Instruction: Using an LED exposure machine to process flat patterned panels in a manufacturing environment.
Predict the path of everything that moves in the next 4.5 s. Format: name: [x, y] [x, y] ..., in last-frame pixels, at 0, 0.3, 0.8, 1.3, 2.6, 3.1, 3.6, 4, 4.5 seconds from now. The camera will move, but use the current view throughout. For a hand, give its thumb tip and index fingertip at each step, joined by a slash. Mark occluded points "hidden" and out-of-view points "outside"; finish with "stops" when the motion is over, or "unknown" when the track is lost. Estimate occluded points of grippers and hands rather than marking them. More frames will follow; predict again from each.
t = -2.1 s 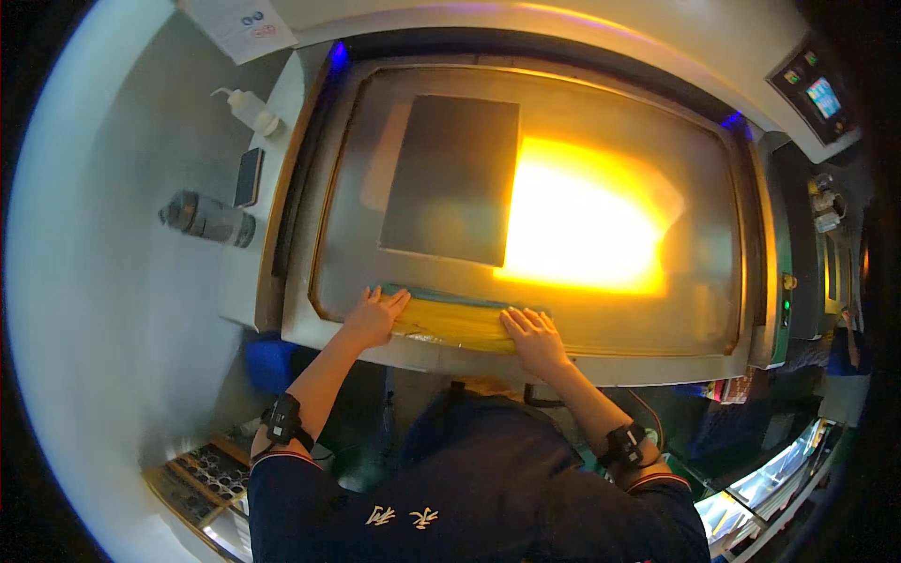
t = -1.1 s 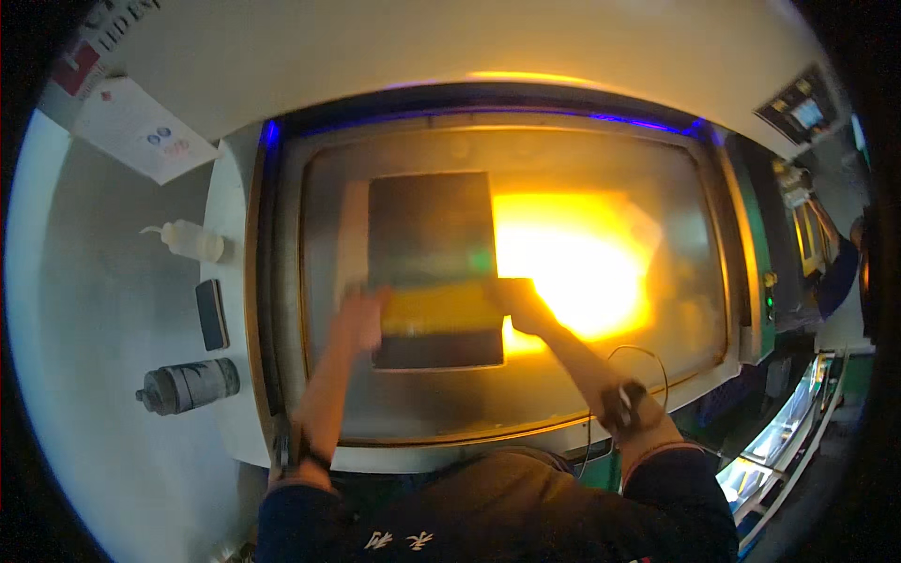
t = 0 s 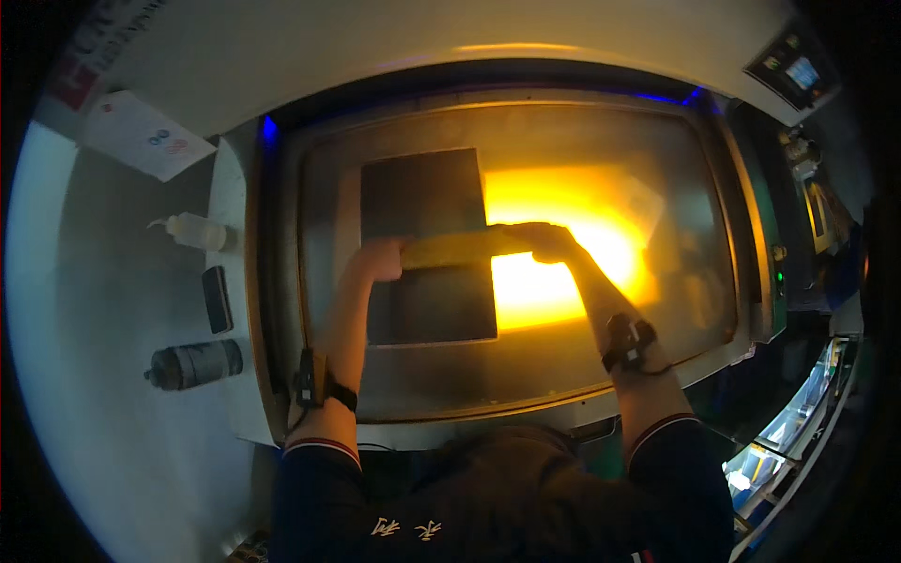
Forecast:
yellow squeegee with blue edge: [462, 248] [443, 141] [461, 221] [503, 395] [600, 384] [611, 387] [528, 404] [445, 239] [546, 301]
left hand: [386, 266]/[407, 238] [391, 169]/[405, 138] [395, 245]/[403, 215] [424, 413]/[437, 377] [527, 419]/[541, 382] [547, 415]/[557, 380] [457, 418]/[471, 388] [376, 282]/[382, 255] [464, 326]/[471, 298]
right hand: [528, 245]/[497, 230] [520, 154]/[490, 134] [525, 233]/[501, 211] [546, 392]/[533, 369] [754, 282]/[773, 282] [758, 275]/[776, 278] [657, 375]/[671, 356] [615, 458]/[637, 452] [591, 407]/[623, 378]

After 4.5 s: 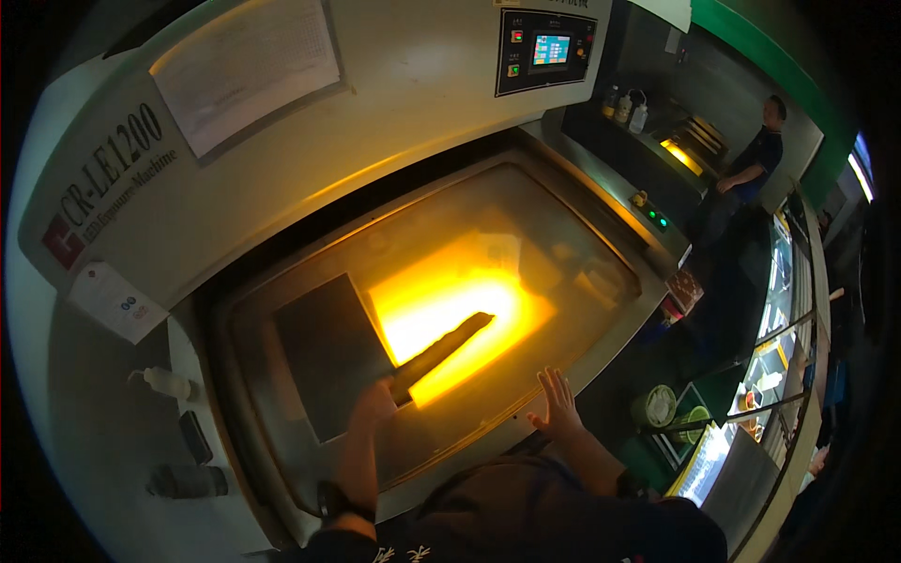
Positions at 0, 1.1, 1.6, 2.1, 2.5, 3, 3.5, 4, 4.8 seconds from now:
yellow squeegee with blue edge: [439, 352] [531, 372] [533, 365] [533, 365] hidden hidden hidden hidden hidden
green panel with black slot pattern: hidden hidden [309, 269] [309, 269] [309, 269] [302, 318] [298, 357] [340, 342] [410, 401]
glass exposure tray with hinged lid and black handle: hidden [384, 201] [384, 201] [389, 289] [425, 331] [447, 304] [439, 199] [417, 326] [417, 326]
left hand: [392, 401]/[390, 379] [522, 478]/[498, 465] [480, 543]/[484, 538] [387, 551]/[394, 548] [383, 498]/[388, 492] [333, 396]/[300, 397] [287, 400]/[258, 401] [358, 418]/[328, 394] [356, 467]/[353, 444]
right hand: [531, 415]/[540, 376] [562, 359]/[547, 356] [486, 363]/[472, 343] [492, 392]/[502, 376] [543, 433]/[555, 418] [532, 408]/[543, 401] [483, 305]/[494, 289] [416, 372]/[444, 339] [438, 451]/[449, 454]

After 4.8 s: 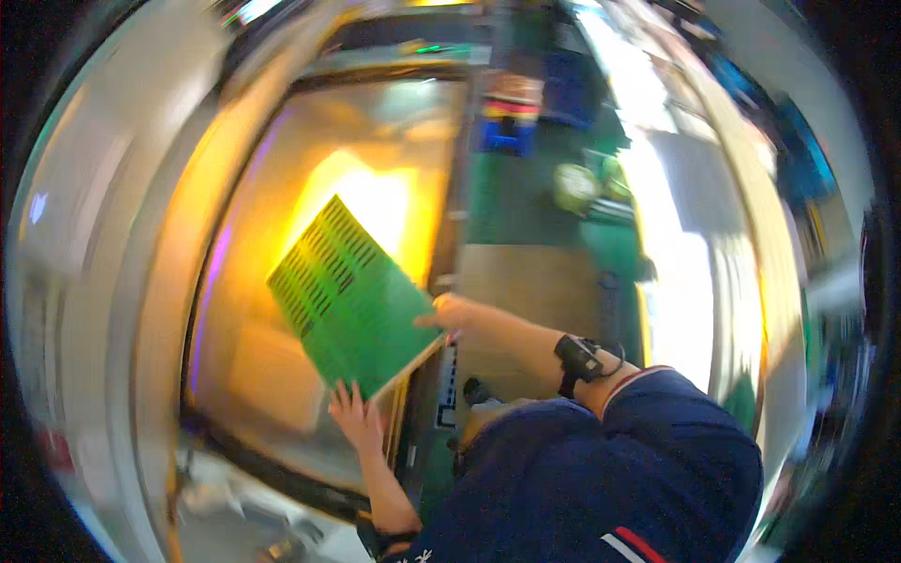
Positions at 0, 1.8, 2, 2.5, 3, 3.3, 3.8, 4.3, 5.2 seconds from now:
green panel with black slot pattern: [352, 298] hidden hidden [732, 443] [732, 443] [732, 443] [732, 443] hidden hidden
dark rectangular panel: hidden [360, 254] [303, 336] [249, 348] [276, 329] [293, 318] [255, 355] [255, 356] [258, 319]
green panel with dense pattern: hidden hidden hidden hidden [786, 412] [781, 403] [776, 383] [750, 343] [354, 209]
left hand: [373, 401]/[355, 386] [420, 314]/[420, 317] [376, 325]/[386, 326] [323, 353]/[299, 337] [354, 350]/[328, 338] [344, 367]/[318, 358] [318, 399]/[292, 399] [320, 391]/[298, 395] [318, 372]/[297, 372]
right hand: [416, 326]/[431, 327] [617, 404]/[609, 406] [589, 378]/[585, 377] [584, 384]/[582, 376] [743, 422]/[737, 400] [756, 376]/[745, 365] [758, 348]/[750, 337] [740, 307]/[734, 309] [399, 161]/[403, 155]

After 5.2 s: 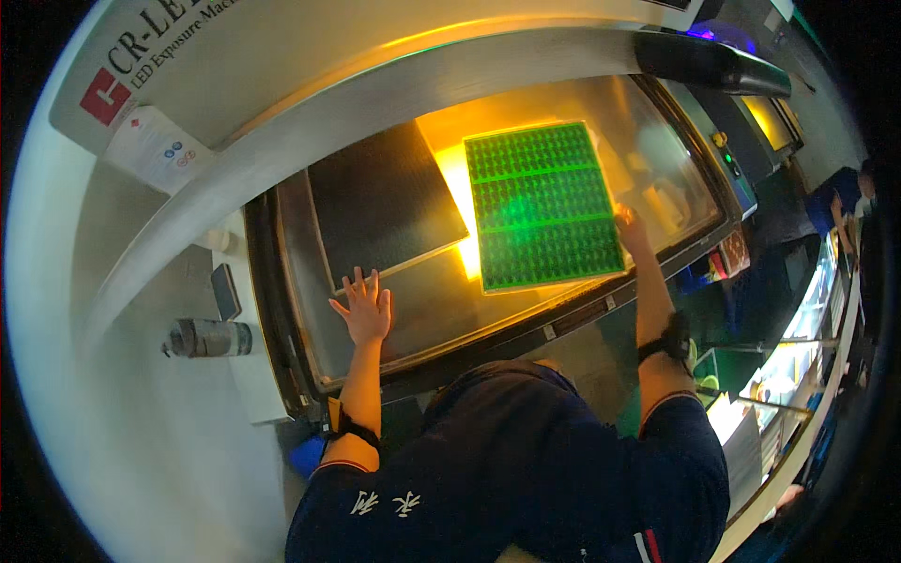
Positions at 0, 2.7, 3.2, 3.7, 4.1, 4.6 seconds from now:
yellow squeegee with blue edge: hidden [620, 327] [679, 389] [590, 313] [449, 348] [349, 176]
dark rectangular panel: [384, 204] [382, 222] stops
green panel with dense pattern: [542, 207] [499, 173] stops
right hand: [610, 215]/[615, 211] [620, 329]/[626, 317] [659, 406]/[668, 397] [663, 318]/[651, 303] [511, 329]/[487, 310] [406, 170]/[380, 151]

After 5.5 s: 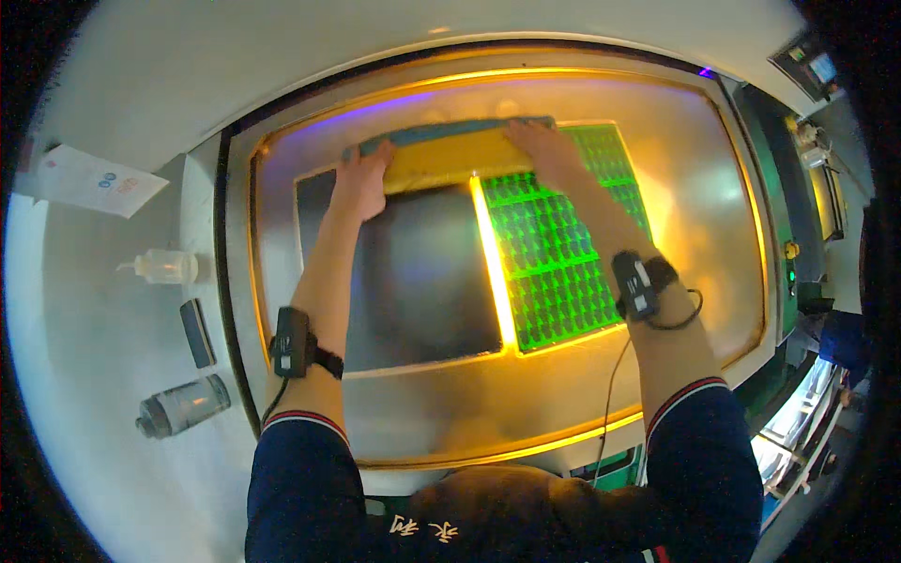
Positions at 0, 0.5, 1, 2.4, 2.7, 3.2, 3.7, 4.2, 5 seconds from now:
yellow squeegee with blue edge: [448, 155] [532, 423] [600, 165] [650, 349] [631, 403] [513, 129] [513, 116] [590, 347] [577, 351]
left hand: [365, 184]/[382, 150] [434, 465]/[455, 421] [508, 189]/[523, 154] [577, 400]/[590, 355] [557, 440]/[575, 394] [445, 155]/[462, 123] [431, 142]/[447, 109] [507, 387]/[520, 340] [496, 484]/[471, 460]
right hand: [529, 155]/[502, 130] [591, 420]/[580, 398] [640, 167]/[619, 148] [760, 267]/[771, 262] [680, 378]/[667, 364] [587, 128]/[556, 106] [572, 124]/[546, 103] [644, 338]/[628, 318] [620, 346]/[611, 326]

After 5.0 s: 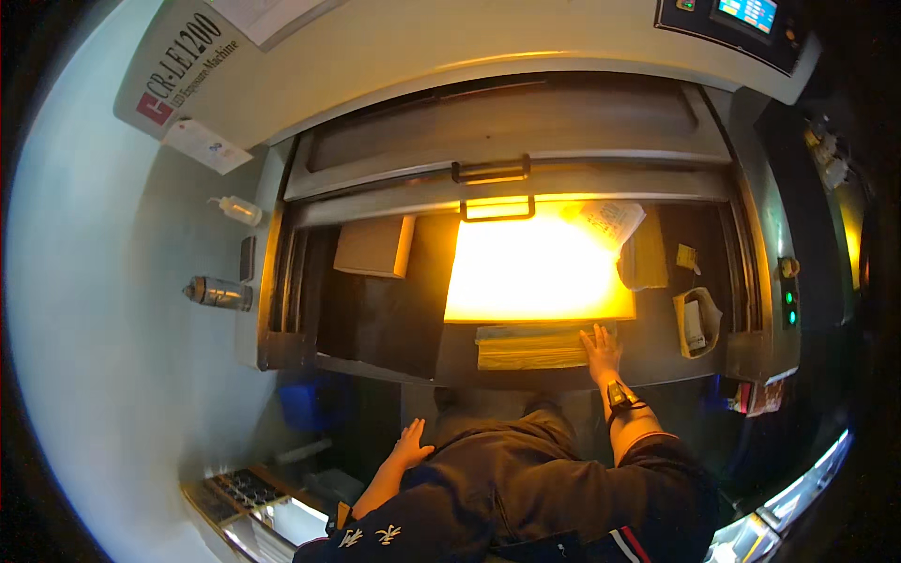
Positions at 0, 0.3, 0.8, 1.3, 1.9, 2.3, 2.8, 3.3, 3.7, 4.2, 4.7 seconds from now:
dark rectangular panel: hidden [386, 189] [386, 189] [398, 218] [415, 260] [428, 291] [404, 542] outside outside outside hidden
glass exposure tray with hinged lid and black handle: [500, 197] [500, 197] [491, 230] [389, 274] [349, 244] [339, 232] [534, 276] stops
left hand: [432, 447]/[419, 417] [404, 413]/[402, 387] [362, 393]/[374, 377] [232, 382]/[248, 331] [169, 352]/[193, 291] [193, 338]/[193, 261] [364, 305]/[372, 278] [411, 462]/[440, 462] [401, 497]/[425, 506] [433, 513]/[455, 523] [438, 481]/[463, 478]
right hand: [591, 357]/[583, 334] [511, 324]/[514, 297] [484, 385]/[509, 385] [362, 407]/[357, 399] [486, 280]/[509, 285] [475, 314]/[495, 330] [416, 526]/[424, 523] [345, 547]/[350, 540] [345, 543]/[349, 538] outside outside

